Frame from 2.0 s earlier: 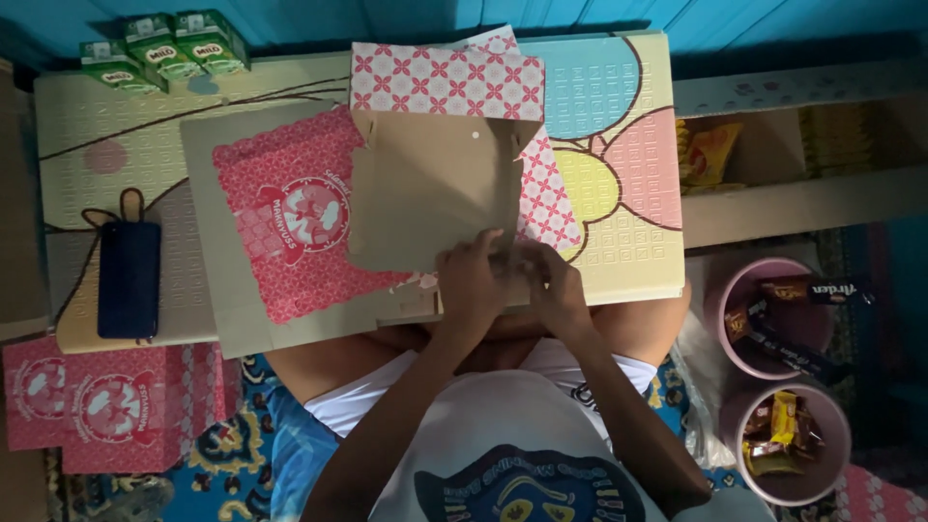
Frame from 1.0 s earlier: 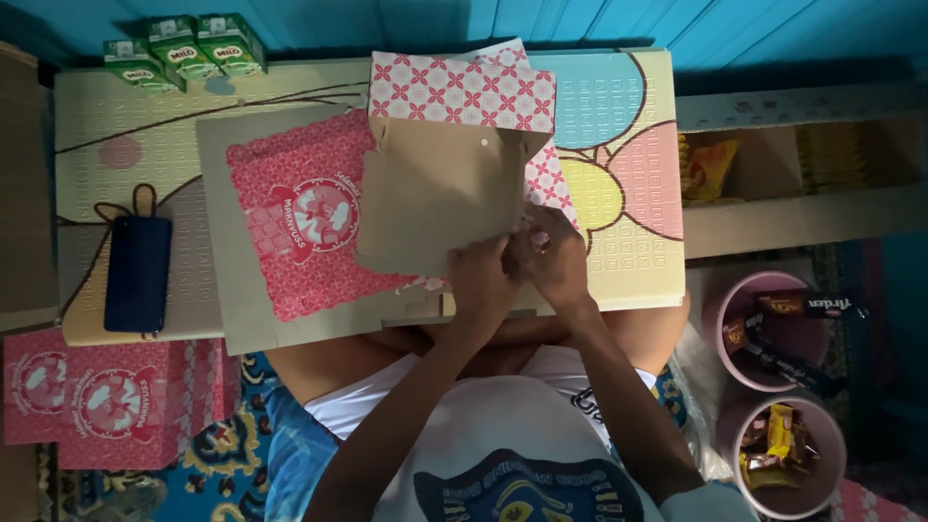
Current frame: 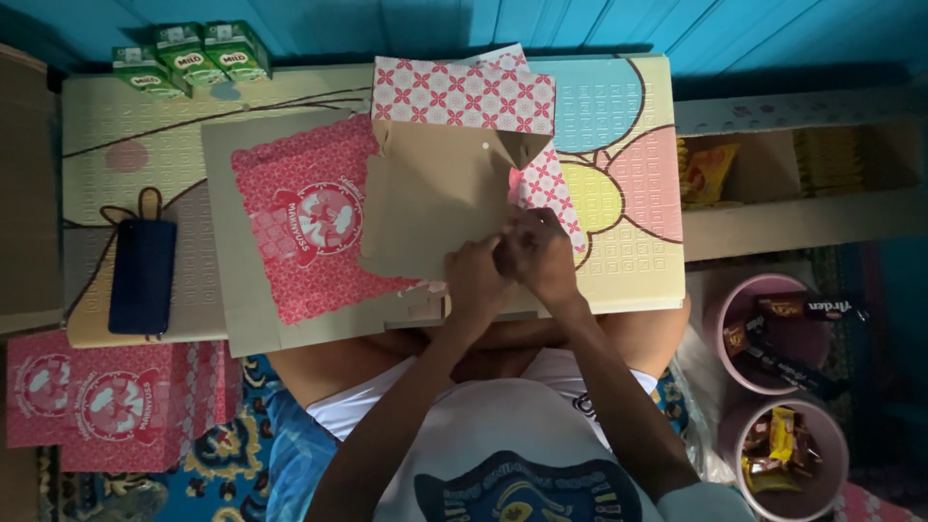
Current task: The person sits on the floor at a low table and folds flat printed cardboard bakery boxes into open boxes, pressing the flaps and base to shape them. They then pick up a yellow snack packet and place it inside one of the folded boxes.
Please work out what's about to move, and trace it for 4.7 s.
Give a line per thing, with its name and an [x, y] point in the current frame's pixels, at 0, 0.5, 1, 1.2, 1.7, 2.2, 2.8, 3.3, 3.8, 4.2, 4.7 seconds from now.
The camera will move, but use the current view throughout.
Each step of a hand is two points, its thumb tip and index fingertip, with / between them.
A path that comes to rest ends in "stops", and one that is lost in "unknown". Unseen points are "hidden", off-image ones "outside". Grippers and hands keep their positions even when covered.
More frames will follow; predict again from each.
pink patterned folded cardboard bakery box: [451, 177] [456, 174] [457, 165] [457, 165] [456, 169] [468, 194] [432, 194] stops
left hand: [514, 268]/[501, 242] [384, 293]/[330, 265] [413, 280]/[365, 247] [415, 278]/[372, 241] [405, 279]/[375, 243] [485, 337]/[462, 307] [512, 321]/[501, 284] [490, 289]/[499, 281] [486, 288]/[496, 283] [486, 294]/[503, 275] [493, 296]/[504, 275]
right hand: [507, 230]/[509, 227] [533, 282]/[545, 247] [503, 268]/[527, 238] [510, 262]/[526, 242] [505, 264]/[532, 239] [576, 236]/[573, 210] [499, 139]/[509, 112] [498, 305]/[522, 274] [527, 270]/[519, 270] stops

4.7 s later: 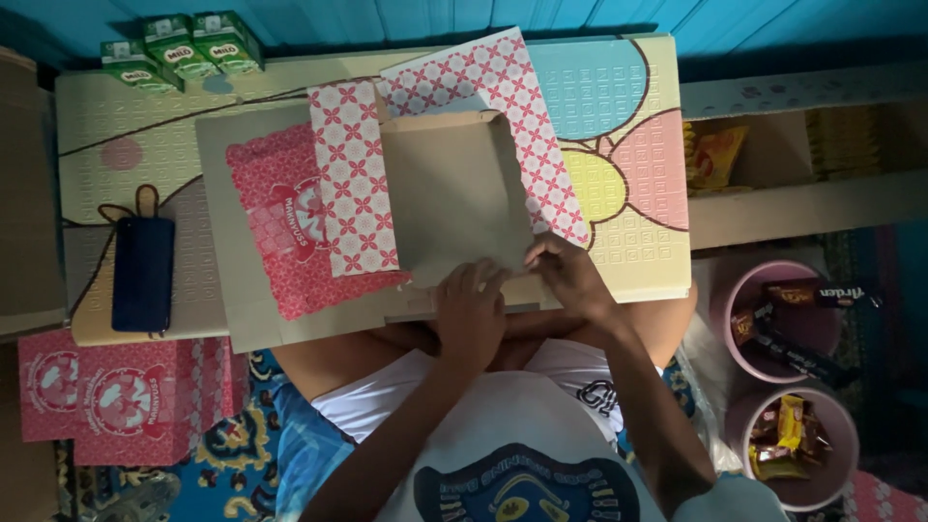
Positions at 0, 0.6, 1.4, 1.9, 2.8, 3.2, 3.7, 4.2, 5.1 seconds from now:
left hand: [498, 291]/[509, 270] [512, 255]/[513, 244] [500, 253]/[504, 252] [494, 259]/[503, 251] [494, 256]/[503, 251] [492, 253]/[503, 247] [490, 265]/[506, 248] [509, 267]/[508, 254] [506, 262]/[501, 256]
right hand: [536, 264]/[528, 265] [518, 258]/[533, 223] [500, 267]/[505, 266] [508, 267]/[507, 267] [505, 265]/[505, 264] [508, 264]/[508, 263] [507, 265]/[507, 263] [514, 264]/[519, 268] [510, 206]/[509, 183]

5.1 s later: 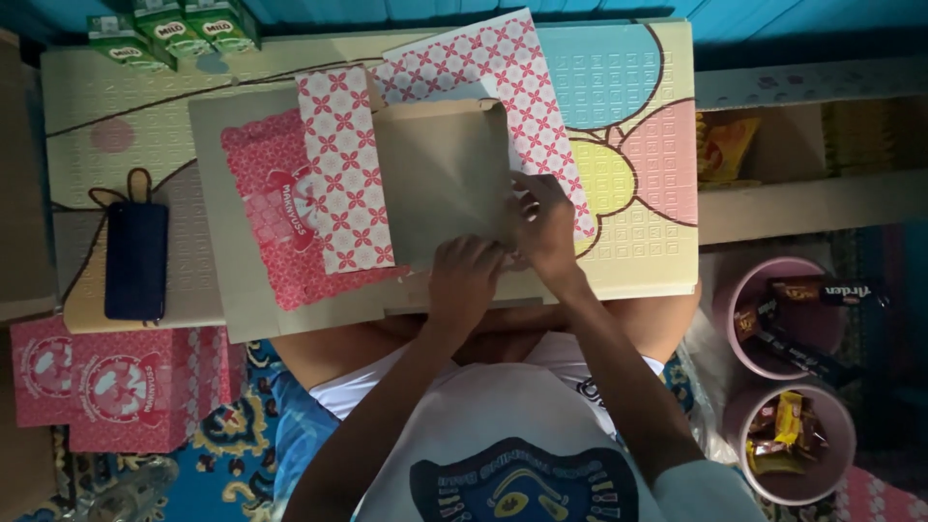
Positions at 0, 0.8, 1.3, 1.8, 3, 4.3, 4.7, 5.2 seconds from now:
pink patterned folded cardboard bakery box: [418, 174] [407, 173] [410, 175] [413, 178] [483, 160] [476, 177] [484, 178] [487, 179]
left hand: [506, 256]/[501, 250] [498, 252]/[498, 249] [515, 284]/[507, 257] [357, 235]/[308, 198] [400, 179]/[354, 128] [430, 116]/[405, 88] [424, 151]/[385, 87] [397, 157]/[389, 118]
right hand: [511, 199]/[511, 175] [501, 199]/[495, 177] [511, 188]/[520, 166] [518, 209]/[515, 187] [541, 93]/outside [543, 100]/[562, 52] [545, 152]/[586, 48] [573, 130]/[565, 96]

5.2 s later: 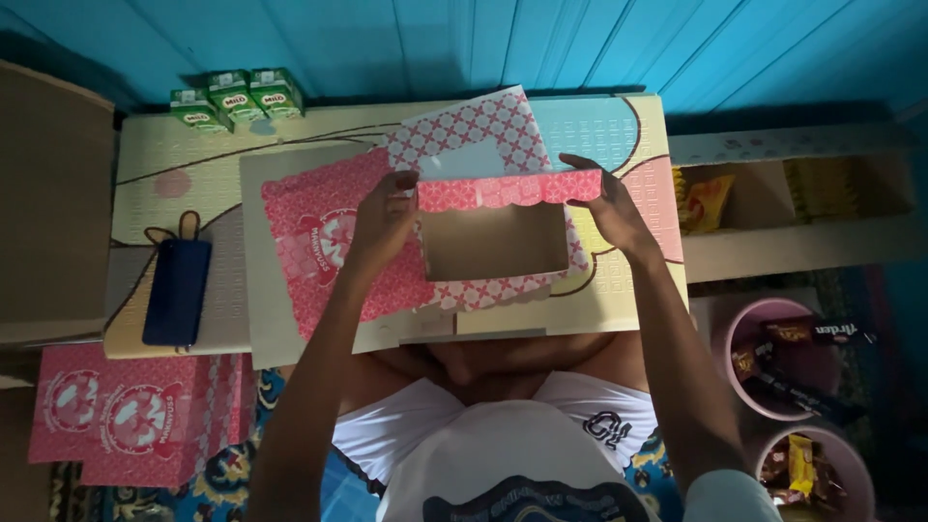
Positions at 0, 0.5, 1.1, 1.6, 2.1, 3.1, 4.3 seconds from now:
left hand: [422, 204]/[416, 173] [425, 190]/[418, 173] [417, 231]/[423, 185] [409, 266]/[411, 247] [431, 282]/[420, 280] [441, 280]/[424, 286] [474, 274]/[416, 235]
right hand: [571, 182]/[562, 157] [572, 183]/[559, 155] [561, 217]/[554, 169] [592, 245]/[580, 214] [570, 260]/[570, 248] [567, 266]/[571, 258] [516, 253]/[553, 202]

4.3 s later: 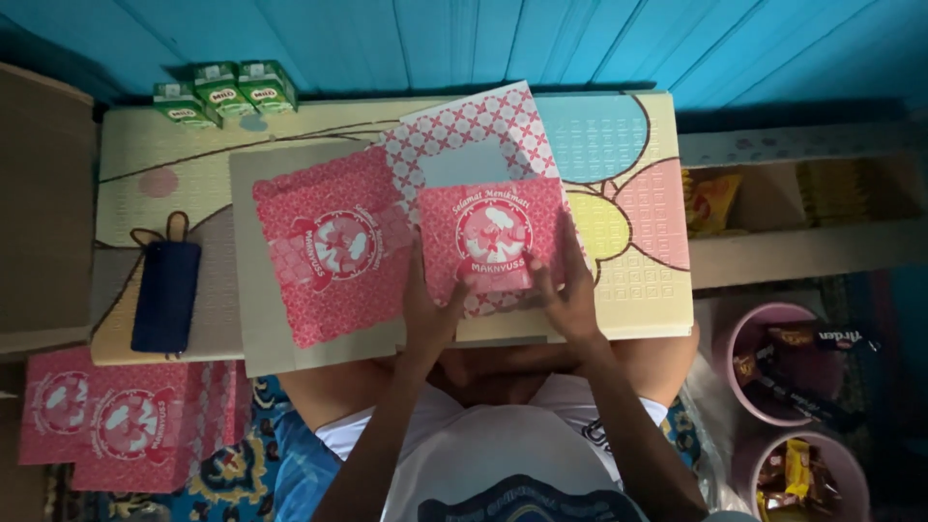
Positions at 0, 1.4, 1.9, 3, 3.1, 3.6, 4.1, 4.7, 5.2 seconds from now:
pink patterned folded cardboard bakery box: [493, 236] [493, 241] [496, 248] [304, 427] [280, 440] [187, 505] [193, 478] [335, 374] [463, 283]
left hand: [478, 278]/[419, 234] [467, 279]/[418, 237] [472, 292]/[417, 245] outside/[190, 480] outside/[168, 502] outside outside [263, 460]/[238, 400] [445, 362]/[378, 283]
right hand: [523, 260]/[563, 207] [529, 263]/[565, 215] [533, 277]/[574, 231] [400, 428]/[400, 359] [372, 437]/[375, 368] [283, 491]/[272, 423] [306, 463]/[300, 396] [430, 385]/[445, 331] [545, 315]/[559, 270]

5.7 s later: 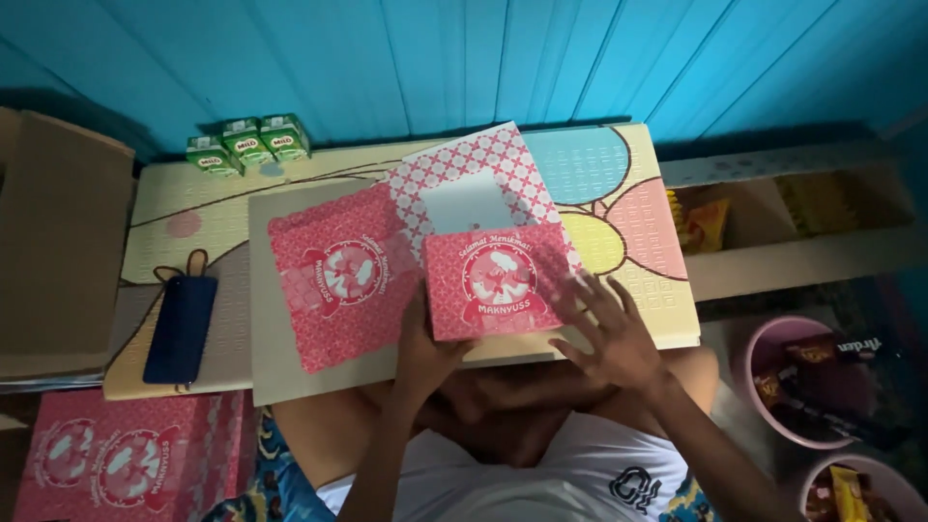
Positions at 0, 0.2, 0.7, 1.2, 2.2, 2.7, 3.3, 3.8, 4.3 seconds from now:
pink patterned folded cardboard bakery box: [500, 281] [502, 280] [503, 283] [508, 276] [493, 250] stops
left hand: [490, 350]/[428, 278] [490, 342]/[431, 281] [484, 341]/[431, 284] [483, 334]/[430, 278] [414, 226]/[416, 208] [417, 237]/[416, 222] [418, 242]/[417, 222] [419, 247]/[414, 229] [411, 285]/[392, 266]
right hand: [543, 339]/[554, 304] [544, 337]/[538, 325] [538, 331]/[531, 312] [568, 252]/[591, 187] [584, 205]/[577, 189] [575, 225]/[572, 204] [574, 220]/[571, 212] [566, 233]/[573, 217] [582, 247]/[595, 219]

